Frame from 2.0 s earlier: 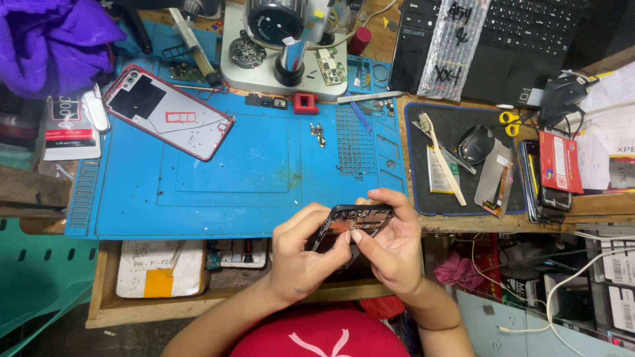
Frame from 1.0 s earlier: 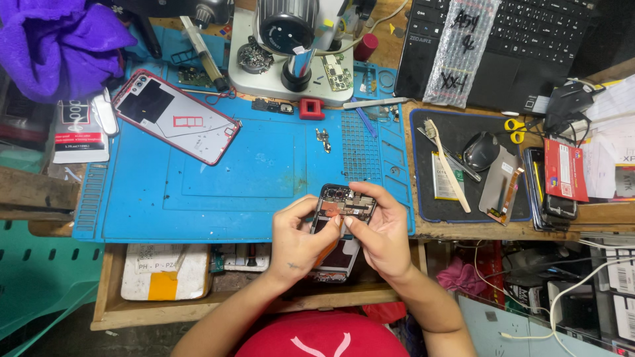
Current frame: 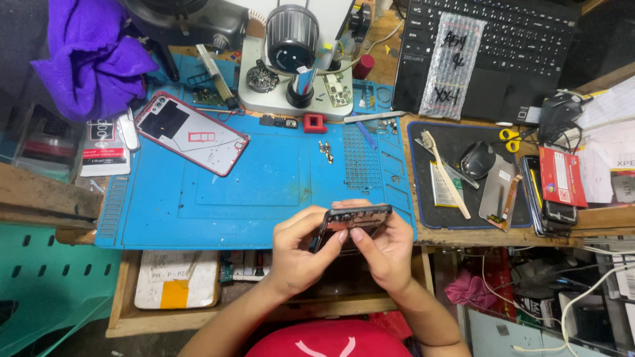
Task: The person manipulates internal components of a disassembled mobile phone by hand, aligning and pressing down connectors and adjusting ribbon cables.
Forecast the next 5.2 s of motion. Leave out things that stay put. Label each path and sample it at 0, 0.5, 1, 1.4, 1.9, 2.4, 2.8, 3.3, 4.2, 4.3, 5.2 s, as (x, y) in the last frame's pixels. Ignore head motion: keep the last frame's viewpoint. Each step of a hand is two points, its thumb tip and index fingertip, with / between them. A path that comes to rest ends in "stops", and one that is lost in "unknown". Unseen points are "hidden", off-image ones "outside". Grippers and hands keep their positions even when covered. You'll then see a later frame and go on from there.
disassembled black phone with orange ribbon cable: (350, 231) (351, 233) (342, 233) (343, 231) (342, 232) (343, 231) (346, 227) (348, 225) (351, 225) (347, 233) (345, 246)
left hand: (343, 234)/(344, 220) (343, 233)/(343, 223) (336, 222)/(338, 213) (337, 221)/(339, 215) (337, 223)/(338, 216) (339, 222)/(339, 215) (335, 224)/(340, 214) (340, 226)/(342, 215) (340, 232)/(341, 220) stops
right hand: (354, 230)/(351, 211) (355, 231)/(360, 212) (348, 220)/(349, 200) (347, 218)/(349, 202) (348, 220)/(349, 202) (349, 219)/(350, 203) (351, 217)/(374, 207) (348, 222)/(358, 223) (358, 227)/(360, 230) (356, 230)/(356, 228) (358, 247)/(352, 231)

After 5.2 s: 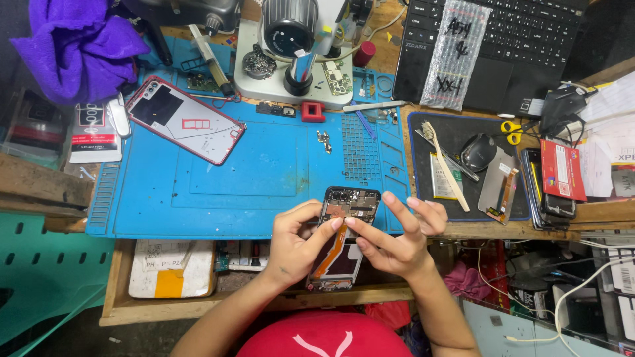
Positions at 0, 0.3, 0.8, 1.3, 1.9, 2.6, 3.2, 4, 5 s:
left hand: (337, 223)/(341, 218) (338, 226)/(343, 219) (335, 224)/(341, 217) (340, 235)/(345, 225) (347, 238)/(348, 226) (345, 225)/(343, 221) stops
right hand: (356, 239)/(350, 222) (355, 238)/(350, 224) (354, 230)/(349, 219) (351, 230)/(365, 216) (360, 234)/(370, 214) (352, 226)/(362, 204) (346, 222)/(355, 203) (351, 223)/(362, 198) (347, 221)/(359, 207)

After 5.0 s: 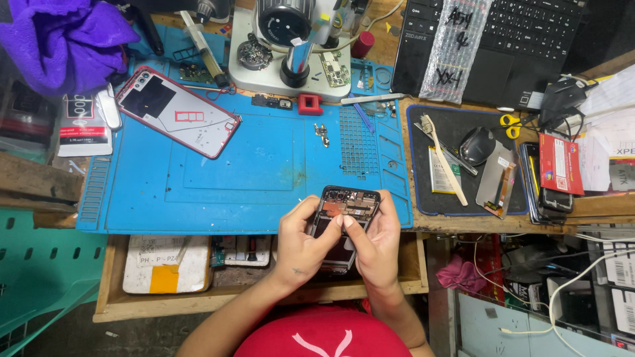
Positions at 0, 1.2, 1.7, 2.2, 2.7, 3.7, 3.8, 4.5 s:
disassembled black phone with orange ribbon cable: (342, 229) (345, 238) (344, 240) (343, 242) (343, 241) (345, 243) stops
left hand: (340, 217)/(339, 213) (342, 224)/(341, 208) (344, 225)/(342, 209) (342, 225)/(340, 210) (341, 225)/(341, 213) (343, 228)/(343, 210) (342, 227)/(343, 209) (340, 234)/(343, 218)
right hand: (345, 217)/(358, 202) (353, 221)/(361, 199) (353, 222)/(361, 200) (350, 223)/(365, 181) (348, 223)/(362, 180) (350, 225)/(368, 176) (350, 224)/(370, 175) (349, 236)/(359, 228)

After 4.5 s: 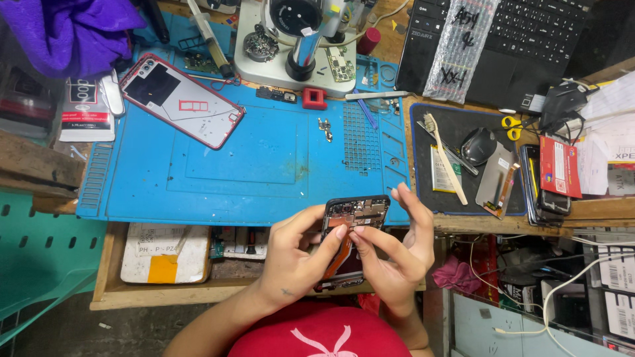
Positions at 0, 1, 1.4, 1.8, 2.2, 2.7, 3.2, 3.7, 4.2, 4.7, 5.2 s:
left hand: (342, 230)/(346, 214) (342, 239)/(345, 218) (343, 244)/(345, 227) (339, 233)/(340, 218) (344, 239)/(343, 223) (341, 239)/(343, 218) (342, 233)/(342, 221) (347, 242)/(342, 210) (347, 240)/(343, 213) (345, 231)/(340, 204) (348, 229)/(345, 204)
right hand: (351, 232)/(361, 224) (356, 233)/(383, 227) (358, 241)/(382, 208) (352, 230)/(368, 202) (353, 234)/(371, 201) (355, 236)/(365, 201) (355, 231)/(366, 196) (357, 236)/(371, 199) (356, 236)/(370, 198) (350, 227)/(363, 190) (356, 226)/(368, 190)

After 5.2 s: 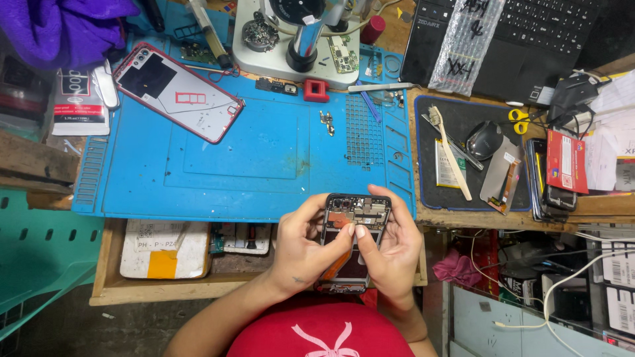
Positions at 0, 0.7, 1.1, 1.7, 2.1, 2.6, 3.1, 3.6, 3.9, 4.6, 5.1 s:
left hand: (352, 229)/(348, 203) (351, 229)/(350, 205) (350, 230)/(348, 204) (352, 227)/(348, 203) (352, 225)/(349, 199) (351, 219)/(350, 197) (355, 233)/(353, 215) (355, 236)/(356, 216) (352, 232)/(352, 211) stops
right hand: (359, 225)/(373, 187) (361, 230)/(391, 186) (359, 230)/(388, 186) (362, 222)/(380, 184) (360, 220)/(378, 186) (358, 215)/(379, 178) (370, 228)/(401, 194) (367, 232)/(400, 197) (362, 223)/(385, 184) stops

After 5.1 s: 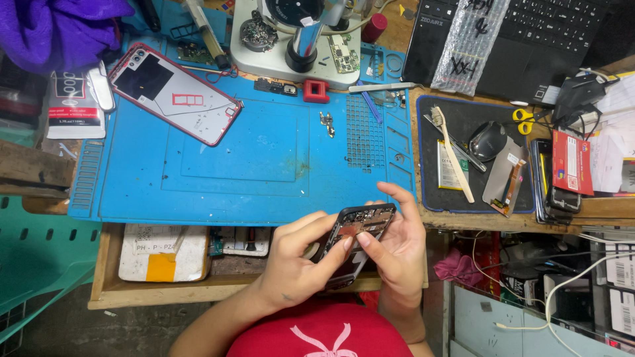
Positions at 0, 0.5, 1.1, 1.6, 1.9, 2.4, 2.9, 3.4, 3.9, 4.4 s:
disassembled black phone with orange ribbon cable: (353, 245) (345, 243) (338, 244) (338, 240) (344, 245) (347, 250) (349, 252) (353, 250) (348, 252) (344, 250)
left hand: (346, 241)/(354, 214) (341, 232)/(344, 210) (336, 231)/(334, 211) (336, 231)/(333, 208) (339, 234)/(338, 212) (338, 242)/(340, 218) (341, 246)/(343, 223) (343, 255)/(343, 232) (338, 250)/(341, 227) (340, 242)/(342, 216)
right hand: (362, 236)/(383, 186) (351, 230)/(367, 177) (348, 228)/(364, 178) (347, 226)/(368, 182) (352, 232)/(378, 186) (347, 243)/(355, 238) (360, 244)/(358, 250) (362, 259)/(359, 251) (357, 259)/(349, 249) (362, 235)/(379, 199)

